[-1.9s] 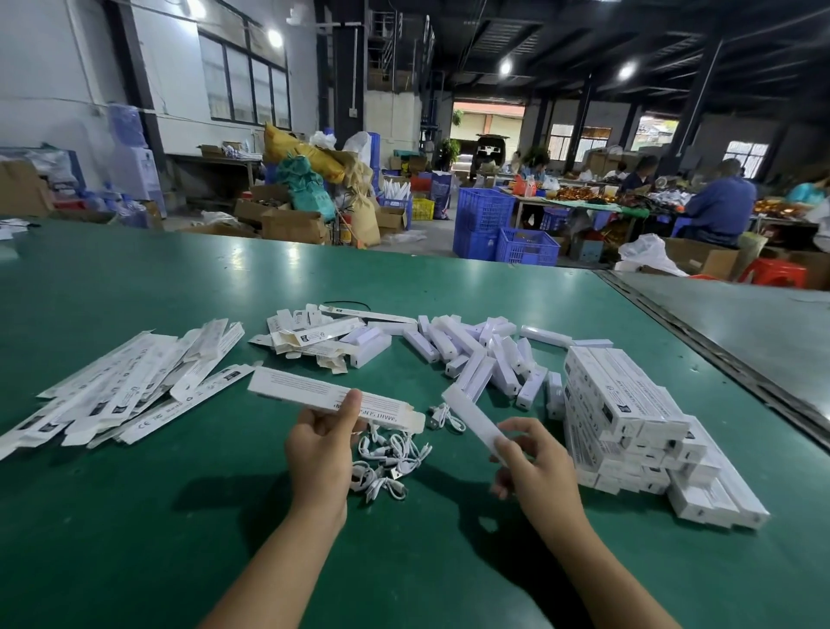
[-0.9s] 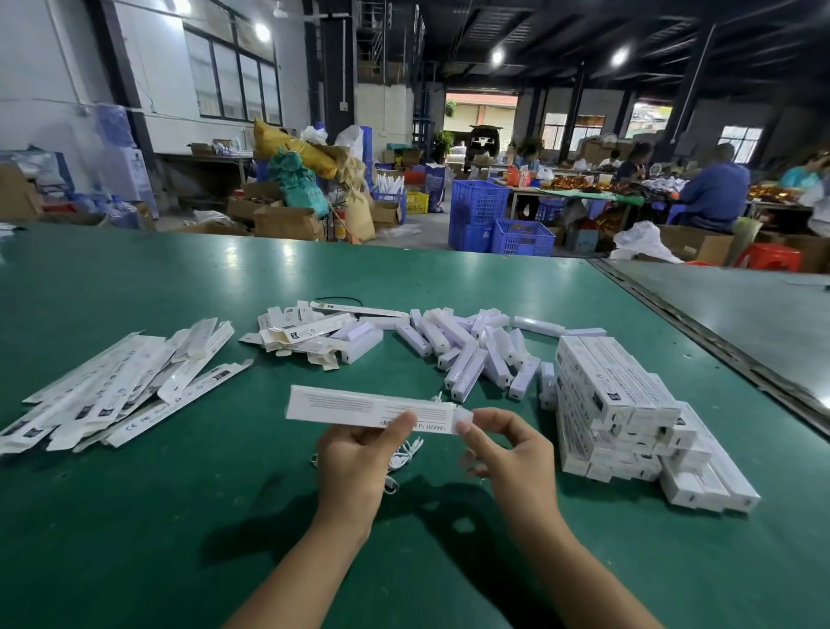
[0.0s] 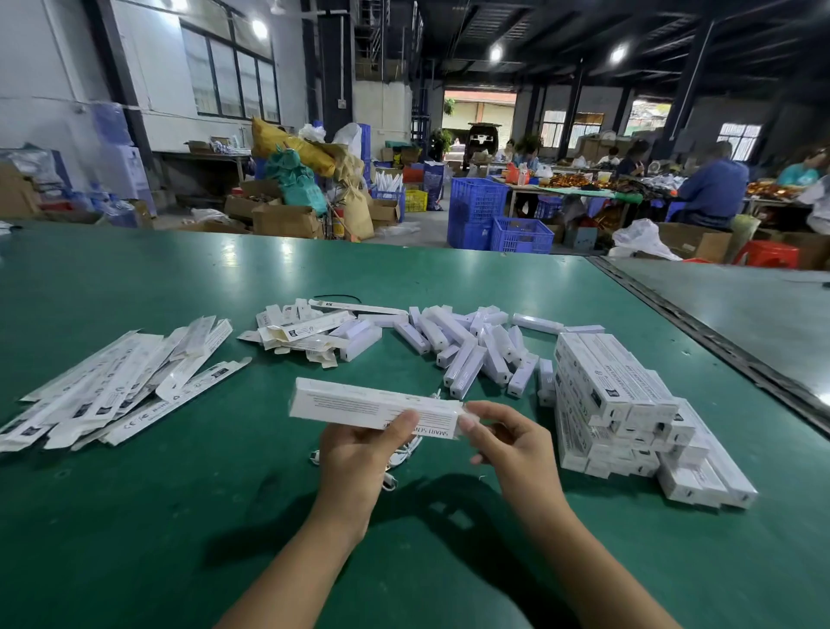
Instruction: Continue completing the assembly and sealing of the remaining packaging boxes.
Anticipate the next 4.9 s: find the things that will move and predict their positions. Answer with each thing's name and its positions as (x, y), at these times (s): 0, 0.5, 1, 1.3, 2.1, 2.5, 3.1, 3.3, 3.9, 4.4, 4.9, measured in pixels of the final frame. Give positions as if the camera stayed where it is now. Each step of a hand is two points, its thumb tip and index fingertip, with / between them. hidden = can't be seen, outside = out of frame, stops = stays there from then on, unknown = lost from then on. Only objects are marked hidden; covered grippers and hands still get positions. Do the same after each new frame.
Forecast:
long white printed packaging box: (376, 409) (371, 407) (383, 415) (389, 415) (373, 406) (340, 393) (340, 400) (345, 402) (346, 401) (365, 406) (368, 406)
white LED light bar: (464, 420) (458, 422) (460, 447) hidden hidden hidden hidden hidden hidden hidden hidden
coiled white USB cable: (388, 481) (388, 481) (388, 481) (388, 481) (388, 481) (388, 481) (409, 491) (408, 489) (448, 435) stops
left hand: (418, 413)/(411, 401) (401, 411)/(401, 403) (404, 414)/(407, 410) (418, 422)/(415, 413) (398, 409)/(395, 408) (356, 388)/(355, 392) (356, 395)/(353, 401) (361, 397)/(358, 400) (363, 397)/(361, 398) (387, 402)/(386, 406) (391, 404)/(389, 407)
right hand: (459, 422)/(462, 412) (462, 426)/(466, 415) (457, 439)/(448, 431) (454, 454)/(451, 436) (457, 419)/(445, 394) (444, 428)/(444, 409) (374, 494)/(381, 481) (376, 488)/(390, 478) (440, 440)/(442, 436) (443, 435)/(457, 406) (446, 436)/(453, 410)

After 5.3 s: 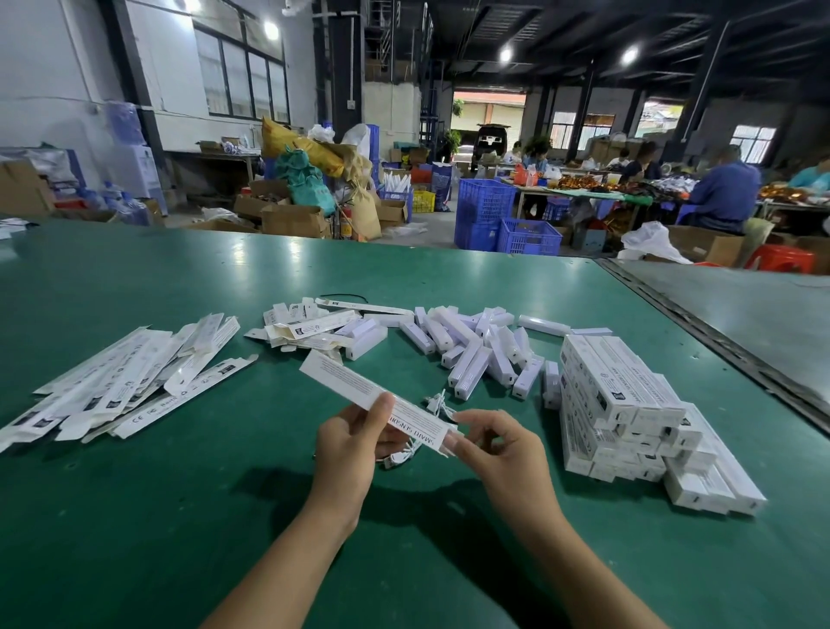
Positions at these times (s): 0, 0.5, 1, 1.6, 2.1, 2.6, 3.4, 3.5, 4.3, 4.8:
long white printed packaging box: (377, 401) (407, 396) (419, 401) (410, 410) (412, 410) (414, 412) (425, 397) (423, 381) (666, 333) (670, 373)
left hand: (385, 398)/(397, 407) (400, 409)/(374, 362) (431, 429)/(432, 395) (425, 429)/(425, 399) (419, 433)/(430, 413) (438, 441)/(440, 413) (428, 423)/(441, 413) (427, 418)/(441, 403) (437, 439)/(436, 411) (433, 443)/(432, 412)
right hand: (443, 440)/(450, 423) (430, 442)/(434, 446) (436, 444)/(453, 449) (430, 458)/(428, 439) (441, 449)/(443, 433) (436, 445)/(444, 424) (431, 442)/(429, 420) (420, 446)/(431, 424) (679, 376)/(695, 372) (706, 411)/(714, 399)

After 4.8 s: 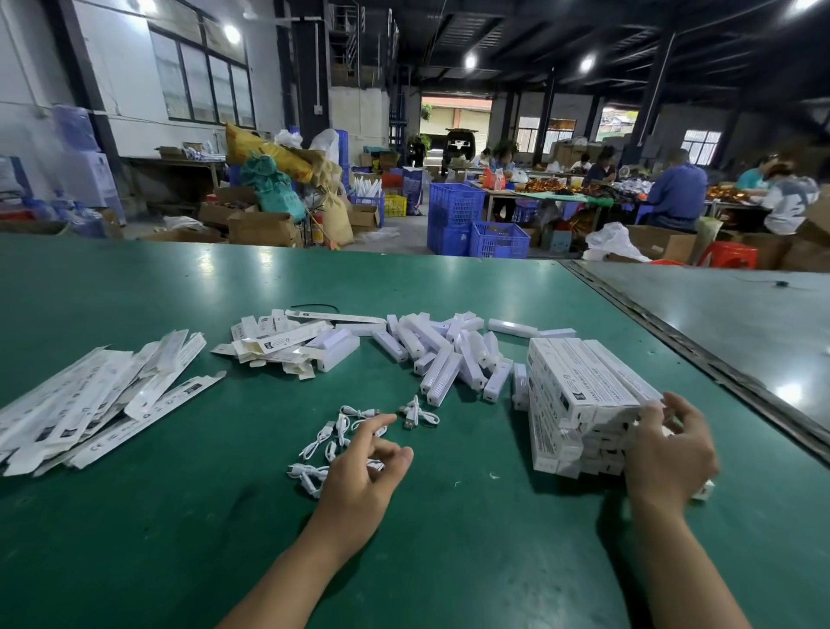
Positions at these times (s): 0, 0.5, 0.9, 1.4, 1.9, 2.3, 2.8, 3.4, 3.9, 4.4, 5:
pile of flat white box blanks: (100, 397) (100, 397) (82, 404) (104, 404) (227, 420) (217, 419) (193, 421) (182, 419) stops
long white printed packaging box: hidden (167, 368) (167, 368) (176, 369) (310, 389) (318, 390) (300, 391) (371, 398) (358, 412) (357, 409) (341, 409)
pile of opened white cartons: (284, 341) (284, 341) (284, 341) (284, 341) (317, 342) (300, 344) stops
left hand: (405, 453)/(402, 422) (351, 396)/(355, 410) (180, 399)/(160, 373) (168, 393)/(134, 377) (284, 416)/(273, 386) (296, 415)/(281, 401) (282, 413)/(255, 405) (368, 406)/(389, 417) (370, 424)/(370, 383) (384, 451)/(383, 399) (380, 452)/(379, 417)
right hand: (658, 406)/(664, 394) (552, 390)/(562, 375) (426, 455)/(420, 440) (418, 473)/(410, 460) (418, 468)/(413, 466) (420, 471)/(418, 470) (395, 460)/(393, 463) (401, 454)/(403, 424) (396, 474)/(388, 428) (401, 471)/(403, 443) (391, 488)/(387, 456)

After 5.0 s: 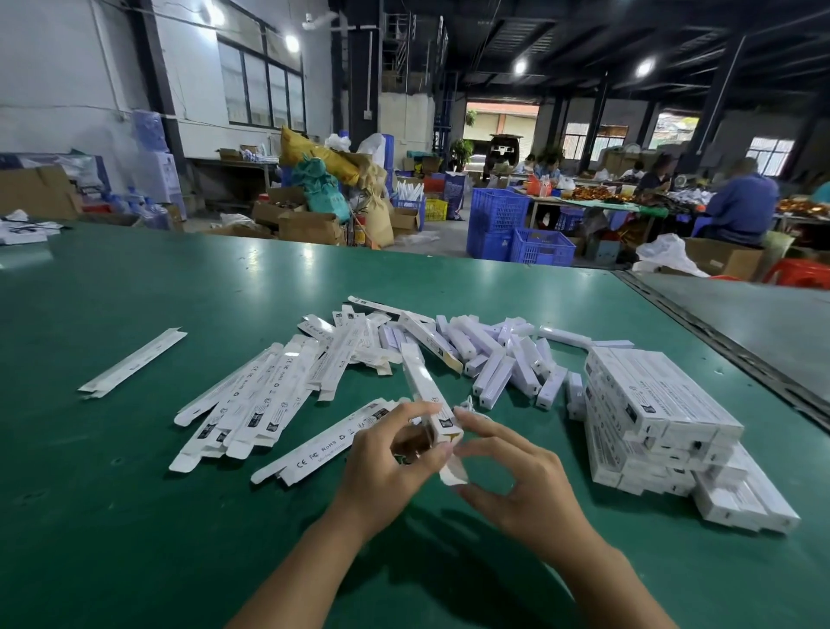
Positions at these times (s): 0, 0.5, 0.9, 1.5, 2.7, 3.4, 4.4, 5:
long white printed packaging box: (431, 397) (434, 401) (425, 394) (434, 388) (377, 408) (335, 404) (338, 404) (357, 405)
white LED light bar: (497, 383) (497, 383) (497, 383) (497, 383) (499, 378) (484, 396) (448, 436) (473, 434)
left hand: (448, 446)/(446, 412) (444, 438)/(454, 410) (446, 434)/(449, 406) (464, 454)/(455, 420) (386, 397)/(389, 406) (356, 389)/(346, 392) (360, 387)/(353, 384) (381, 396)/(374, 394)
right hand: (455, 483)/(454, 450) (452, 461)/(476, 437) (459, 455)/(461, 438) (460, 461)/(468, 438) (476, 395)/(488, 377) (495, 425)/(495, 399) (456, 468)/(451, 451) (478, 444)/(489, 426)

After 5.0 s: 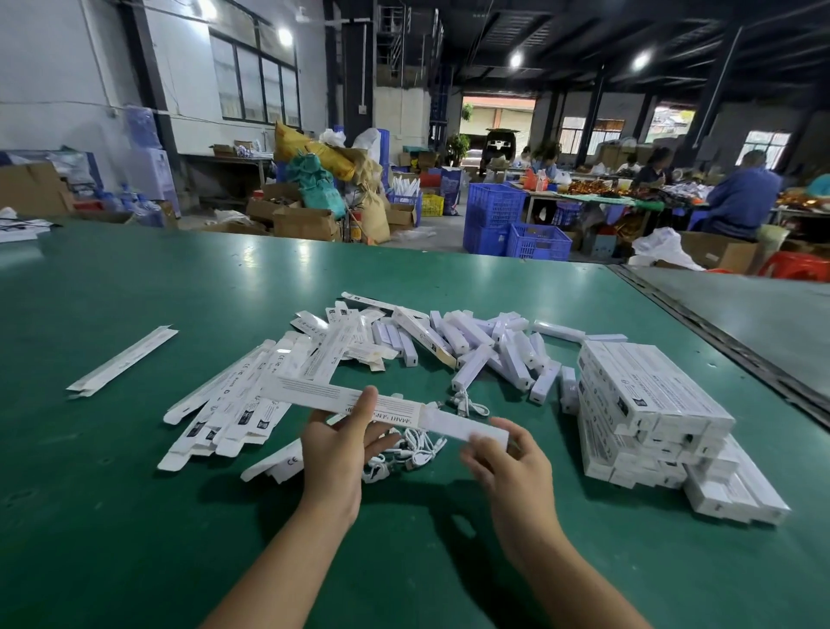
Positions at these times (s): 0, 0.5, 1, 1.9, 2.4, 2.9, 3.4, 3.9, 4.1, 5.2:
long white printed packaging box: (348, 402) (371, 411) (388, 417) (342, 405) (345, 405) (347, 407) (346, 408) (354, 410) (369, 412) (370, 416)
coiled white USB cable: (425, 453) (425, 453) (427, 465) (431, 489) (443, 488) (439, 496) (435, 492) (460, 444) (451, 451) (456, 443)
left hand: (371, 392)/(365, 391) (405, 405)/(392, 400) (419, 412)/(405, 404) (361, 389)/(350, 387) (366, 390)/(354, 390) (369, 392)/(356, 394) (368, 391)/(359, 395) (379, 397)/(367, 396) (400, 403)/(384, 401) (399, 407)/(379, 402)
right hand: (469, 440)/(481, 421) (479, 426)/(485, 421) (487, 413)/(460, 395) (423, 467)/(442, 490) (431, 501)/(437, 463) (428, 504)/(425, 470) (434, 508)/(427, 479) (463, 456)/(453, 421) (463, 458)/(450, 425) (451, 445)/(455, 442)

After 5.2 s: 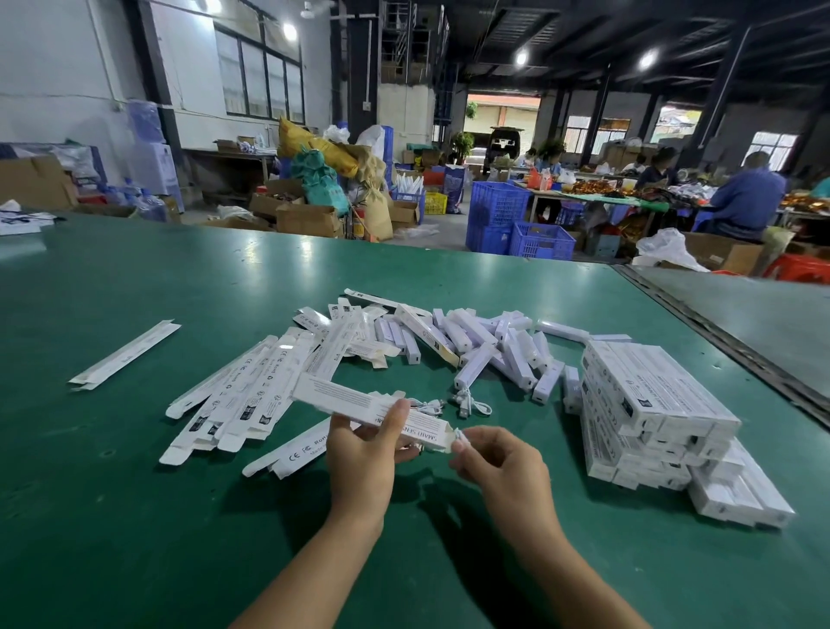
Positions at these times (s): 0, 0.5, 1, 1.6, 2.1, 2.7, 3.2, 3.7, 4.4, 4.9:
long white printed packaging box: (372, 412) (369, 413) (384, 415) (392, 414) (420, 412) (412, 409) (410, 423) (410, 422) (407, 417) (424, 385)
left hand: (402, 404)/(381, 398) (397, 402)/(377, 396) (415, 409)/(397, 401) (405, 403)/(386, 393) (436, 422)/(420, 380) (457, 447)/(446, 417) (438, 430)/(435, 423) (442, 438)/(445, 434) (438, 434)/(445, 427) (452, 437)/(465, 427)
right hand: (453, 442)/(457, 440) (448, 451)/(435, 436) (457, 450)/(469, 433) (442, 470)/(437, 452) (449, 448)/(453, 458) (465, 435)/(464, 435) (443, 460)/(451, 428) (449, 458)/(461, 427) (459, 449)/(457, 449) (444, 450)/(453, 438)

